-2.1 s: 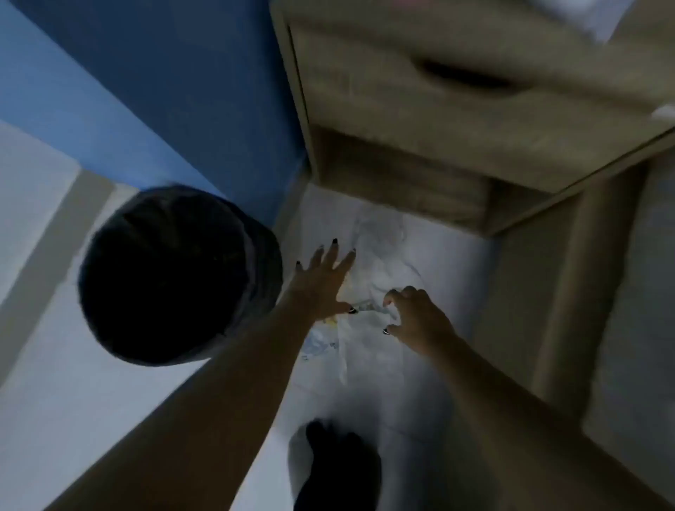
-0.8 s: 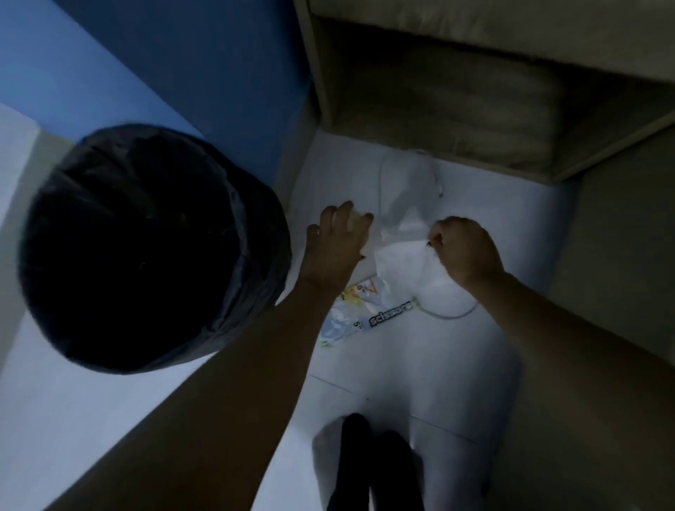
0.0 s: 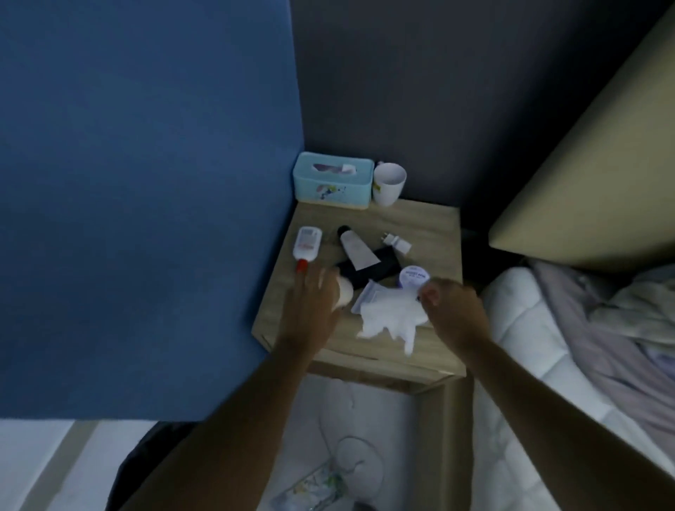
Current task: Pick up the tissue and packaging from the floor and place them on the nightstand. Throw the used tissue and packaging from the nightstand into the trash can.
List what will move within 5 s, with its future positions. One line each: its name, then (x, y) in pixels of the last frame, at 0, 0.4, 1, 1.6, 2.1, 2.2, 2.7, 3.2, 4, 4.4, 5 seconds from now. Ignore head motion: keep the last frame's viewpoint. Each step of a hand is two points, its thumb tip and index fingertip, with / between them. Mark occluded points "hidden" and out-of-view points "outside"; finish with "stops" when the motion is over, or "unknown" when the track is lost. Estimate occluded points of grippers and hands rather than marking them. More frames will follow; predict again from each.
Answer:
crumpled white tissue: (392, 315) (390, 208) (396, 228) stops
white paper cup: (340, 291) (339, 214) (332, 220) (330, 239) stops
colorful scissors packaging: (310, 490) (310, 490) (310, 490) (310, 490) (310, 490) (320, 487) (319, 495) (301, 377) (316, 191) (322, 256) (325, 285)
white charging cable: (343, 443) (343, 443) (343, 443) (343, 443) (343, 443) (343, 443) (345, 448) (477, 430) outside (441, 215) (445, 246)
left hand: (338, 318)/(329, 279) (347, 224)/(331, 192) (355, 229)/(325, 184) (331, 433)/(316, 385) outside/(306, 462) outside/(305, 466) (308, 508)/(304, 489) (296, 392)/(291, 364) (328, 179)/(309, 170) (329, 244)/(308, 240) (329, 280)/(301, 285)
right hand: (425, 294)/(423, 301) (420, 213)/(418, 213) (406, 250)/(401, 228) (362, 435)/(367, 411) (354, 470)/(366, 433) (352, 470)/(363, 437) (371, 470)/(374, 463) (455, 324)/(463, 316) outside (395, 131)/(404, 137) (378, 254)/(376, 254)

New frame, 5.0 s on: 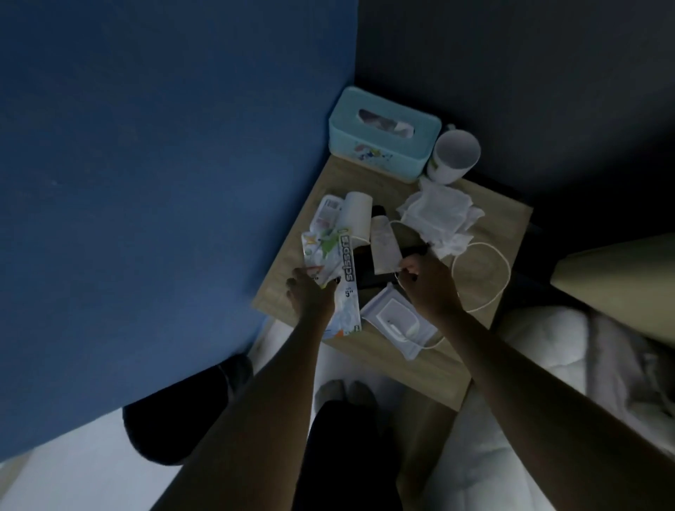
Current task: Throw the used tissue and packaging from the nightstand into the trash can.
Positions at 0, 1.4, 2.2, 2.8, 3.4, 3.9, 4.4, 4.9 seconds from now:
crumpled white tissue: (440, 214) (440, 214) (435, 222) (422, 211) (426, 184) (403, 232) (288, 420) (185, 424)
white paper cup: (355, 217) (355, 217) (360, 229) (343, 201) (346, 190) (307, 282) outside (150, 481)
colorful scissors packaging: (333, 282) (323, 307) stops
white charging cable: (490, 276) (409, 290) (465, 305) stops
left hand: (338, 280)/(307, 274) (328, 261)/(322, 252) (405, 300)/(364, 289) (361, 221)/(324, 239) (369, 225)/(324, 206) (330, 342)/(283, 316) outside (160, 497)/(102, 502)
right hand: (402, 271)/(402, 266) (398, 236)/(400, 225) (473, 248)/(480, 228) (439, 220)/(447, 198) (458, 184)/(447, 175) (436, 240)/(428, 242) (286, 445)/(293, 441) (172, 423)/(167, 431)

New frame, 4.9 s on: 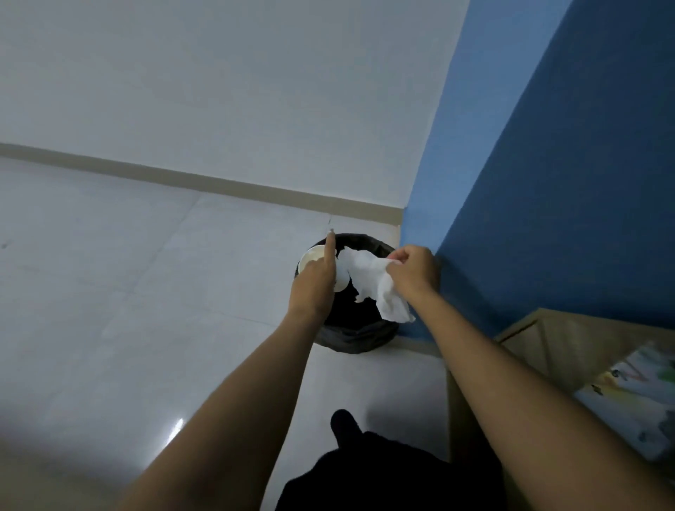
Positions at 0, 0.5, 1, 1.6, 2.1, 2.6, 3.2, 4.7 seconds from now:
crumpled white tissue: (376, 282) (362, 296) (366, 310) stops
white paper cup: (321, 268) (326, 280) (340, 298) (361, 325) (361, 325) (361, 325) hidden hidden
colorful scissors packaging: (636, 398) (636, 398) (636, 398) (636, 398) (660, 400) (657, 398) (446, 335) (348, 289)
left hand: (320, 279)/(323, 229) (335, 289)/(333, 252) (342, 304)/(336, 268) (565, 380)/(531, 324) (659, 464)/(621, 378) (667, 461)/(608, 359) (430, 409)/(402, 303) (357, 305)/(337, 287)
right hand: (397, 266)/(386, 264) (370, 281)/(371, 275) (378, 303)/(380, 294) (612, 422)/(613, 401) outside outside (544, 450)/(544, 420) (379, 313)/(380, 314)

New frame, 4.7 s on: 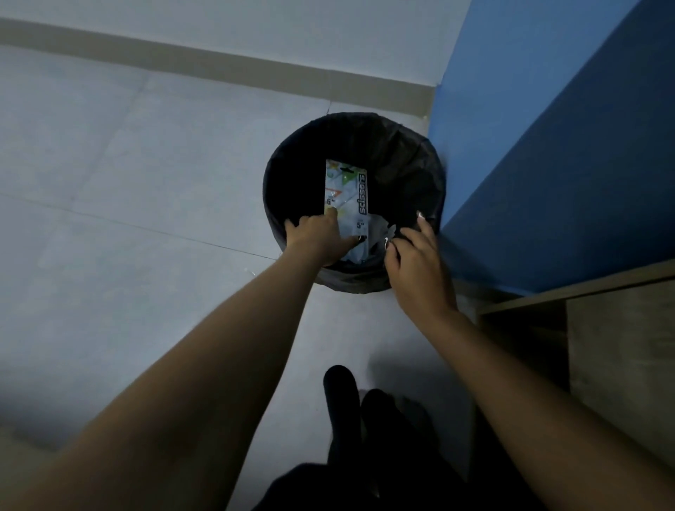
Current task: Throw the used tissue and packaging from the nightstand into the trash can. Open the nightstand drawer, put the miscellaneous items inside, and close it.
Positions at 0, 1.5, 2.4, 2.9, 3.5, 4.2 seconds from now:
left hand: (360, 232)/(330, 204) outside outside/(672, 426) outside (481, 498)/(457, 364) (504, 444)/(450, 326)

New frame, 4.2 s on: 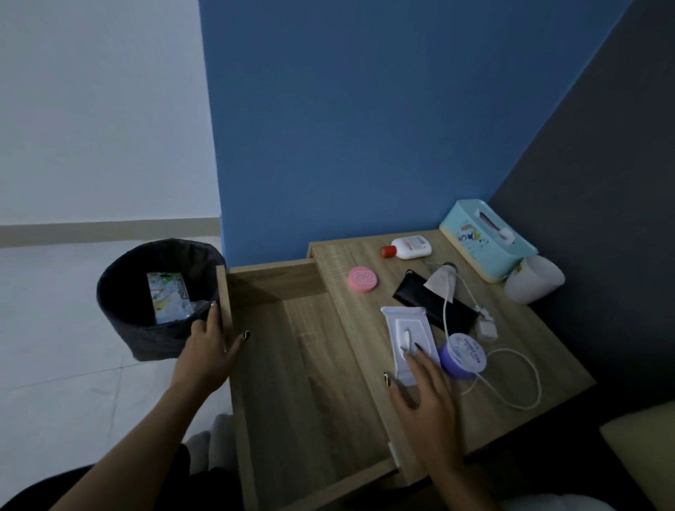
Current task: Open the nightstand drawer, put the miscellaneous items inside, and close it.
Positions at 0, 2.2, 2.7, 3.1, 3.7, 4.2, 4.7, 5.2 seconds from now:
small round pink tin: (362, 279) (248, 315) stops
pale purple wet wipes pack: (410, 341) (410, 341) (410, 341) (403, 325) (376, 288) (287, 296) (261, 351) (259, 348)
left hand: (245, 332)/(212, 300) (226, 301)/(214, 283) (233, 295)/(212, 279) (230, 329)/(227, 286) (226, 335)/(227, 287) (229, 326)/(227, 286) stops
right hand: (392, 383)/(403, 353) (237, 321)/(254, 297) (336, 288)/(356, 264) (375, 330)/(413, 308) (361, 294)/(391, 262) (274, 296)/(297, 262) (255, 359)/(274, 334) (247, 357)/(270, 332)

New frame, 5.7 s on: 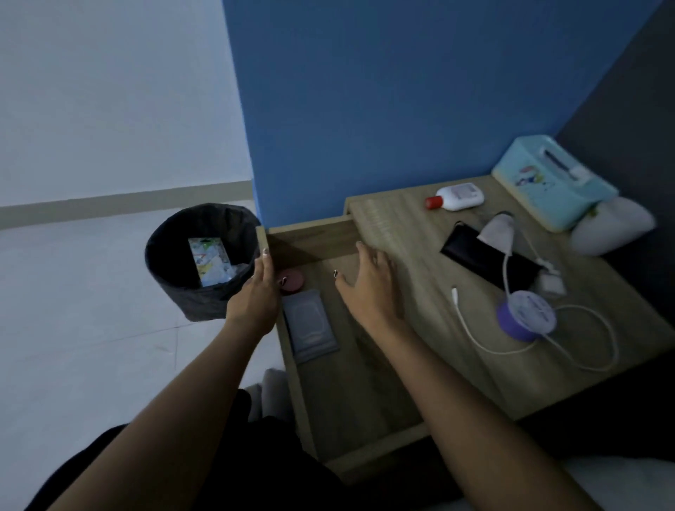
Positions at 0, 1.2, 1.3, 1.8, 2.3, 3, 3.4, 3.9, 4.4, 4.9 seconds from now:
purple jar with white lid: (527, 315) (513, 300) (512, 298) (482, 249) (328, 251) (316, 270) (329, 269) stops
long black wallet: (490, 259) (490, 259) (490, 259) (490, 259) (490, 259) (490, 259) (508, 271) (474, 248) (458, 223) (349, 234)
left hand: (265, 291)/(262, 248) (266, 289)/(271, 245) (265, 289)/(271, 246) (268, 285)/(274, 247) (272, 286)/(275, 249) (272, 286)/(270, 247) (381, 284)/(366, 243) (423, 296)/(403, 247) (418, 291)/(403, 247) (293, 268)/(284, 235)
right hand: (340, 270)/(362, 239) (497, 311)/(519, 296) (493, 310)/(518, 296) (465, 259)/(493, 238) (318, 265)/(332, 237) (308, 272)/(322, 250) (443, 242)/(447, 228) (471, 263)/(485, 227) (455, 231)/(473, 202) (339, 226)/(365, 213)

